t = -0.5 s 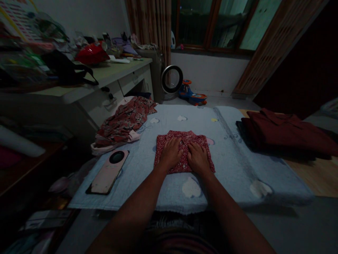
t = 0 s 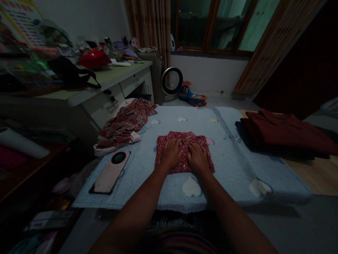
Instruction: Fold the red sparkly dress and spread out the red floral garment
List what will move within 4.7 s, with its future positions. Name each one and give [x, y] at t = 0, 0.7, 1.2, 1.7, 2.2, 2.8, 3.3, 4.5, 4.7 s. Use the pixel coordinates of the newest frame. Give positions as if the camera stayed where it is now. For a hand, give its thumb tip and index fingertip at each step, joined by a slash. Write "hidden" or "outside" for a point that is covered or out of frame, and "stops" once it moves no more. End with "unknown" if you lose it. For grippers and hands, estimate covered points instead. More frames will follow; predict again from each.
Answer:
left hand: [181, 150]/[181, 140] [181, 150]/[181, 140] [181, 151]/[182, 141] [181, 151]/[181, 141] [183, 151]/[181, 142] [183, 152]/[181, 142] [183, 152]/[183, 142] [178, 136]/[178, 131] [170, 133]/[166, 133]
right hand: [190, 153]/[187, 146] [190, 153]/[187, 146] [190, 152]/[188, 145] [190, 152]/[187, 146] [188, 153]/[189, 144] [186, 151]/[188, 143] [192, 145]/[191, 143] [194, 139]/[193, 143] [187, 136]/[183, 137]

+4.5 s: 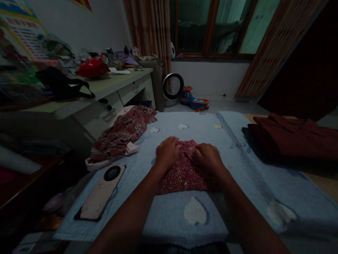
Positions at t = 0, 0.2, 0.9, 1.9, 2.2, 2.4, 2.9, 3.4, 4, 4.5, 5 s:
left hand: [178, 146]/[178, 141] [169, 142]/[166, 143] [170, 144]/[168, 143] [156, 145]/[159, 141] [176, 149]/[180, 147] [182, 154]/[181, 149] [192, 165]/[191, 150] [192, 166]/[191, 152] [196, 170]/[194, 156] [191, 167]/[191, 153] [180, 171]/[176, 157]
right hand: [196, 150]/[195, 154] [188, 147]/[184, 147] [176, 156]/[175, 148] [175, 157]/[175, 149] [180, 154]/[176, 146] [186, 152]/[180, 142] [195, 150]/[195, 149] [201, 148]/[201, 147] [197, 157]/[194, 149] [198, 156]/[203, 146] [192, 168]/[189, 157]

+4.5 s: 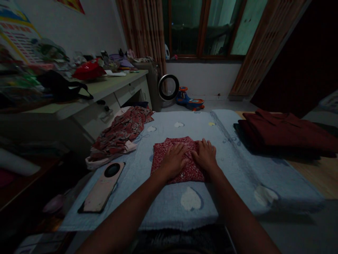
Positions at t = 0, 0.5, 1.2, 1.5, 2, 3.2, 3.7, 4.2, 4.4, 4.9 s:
left hand: [187, 160]/[186, 148] [177, 164]/[173, 152] [177, 164]/[175, 150] [182, 167]/[184, 158] stops
right hand: [193, 151]/[198, 142] [188, 161]/[185, 152] [189, 161]/[189, 150] [188, 162]/[184, 160] [196, 156]/[193, 150] [209, 168]/[211, 168] [211, 167]/[212, 167] [209, 167]/[211, 162] [207, 167]/[209, 162] [208, 164]/[208, 161]

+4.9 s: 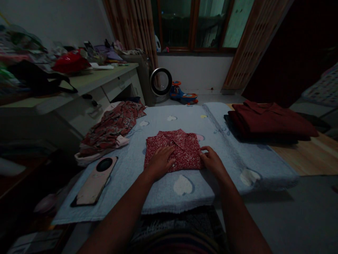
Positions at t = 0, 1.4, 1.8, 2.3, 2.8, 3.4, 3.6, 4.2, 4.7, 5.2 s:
left hand: [174, 159]/[175, 150] [174, 160]/[176, 150] [175, 160]/[176, 150] [173, 159]/[176, 151] [159, 149]/[161, 142] [149, 141]/[148, 139] [150, 140]/[149, 141] [154, 139]/[151, 141] [154, 137]/[152, 137] [149, 138]/[148, 138]
right hand: [199, 154]/[199, 151] [182, 154]/[185, 144] [184, 153]/[192, 141] [177, 148]/[173, 142] stops

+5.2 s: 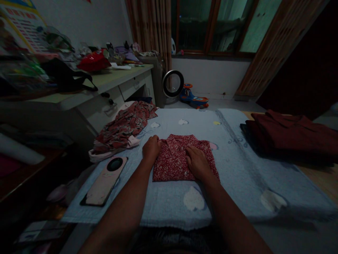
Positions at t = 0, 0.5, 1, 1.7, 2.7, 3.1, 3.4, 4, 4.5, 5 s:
left hand: [160, 141]/[159, 140] [169, 150]/[172, 147] [171, 151]/[169, 142] [176, 152]/[179, 148] [177, 154]/[176, 143] [177, 151]/[173, 138] [179, 159]/[178, 149] [174, 160]/[173, 152] [170, 155]/[171, 150] [188, 155]/[192, 149]
right hand: [188, 156]/[184, 148] [188, 157]/[185, 148] [188, 156]/[184, 148] [188, 156]/[184, 148] [189, 156]/[184, 148] [188, 156]/[184, 148] [188, 156]/[185, 148] [188, 156]/[185, 148] [188, 156]/[185, 148] [190, 156]/[191, 141]

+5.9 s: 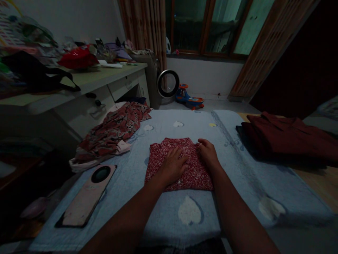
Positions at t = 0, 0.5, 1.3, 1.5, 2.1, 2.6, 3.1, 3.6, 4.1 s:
left hand: [187, 166]/[188, 159] [185, 166]/[190, 161] [186, 166]/[189, 162] [186, 166]/[188, 162] [186, 166]/[189, 162] [185, 166]/[189, 161] [165, 147]/[167, 144] [155, 159]/[147, 162] [158, 160]/[157, 156]
right hand: [200, 145]/[197, 139] [187, 152]/[186, 142] [197, 150]/[191, 146] [196, 150]/[193, 145] [202, 146]/[200, 141] [199, 147]/[200, 141] [211, 151]/[211, 151] [200, 160]/[206, 160] [199, 160]/[201, 160]

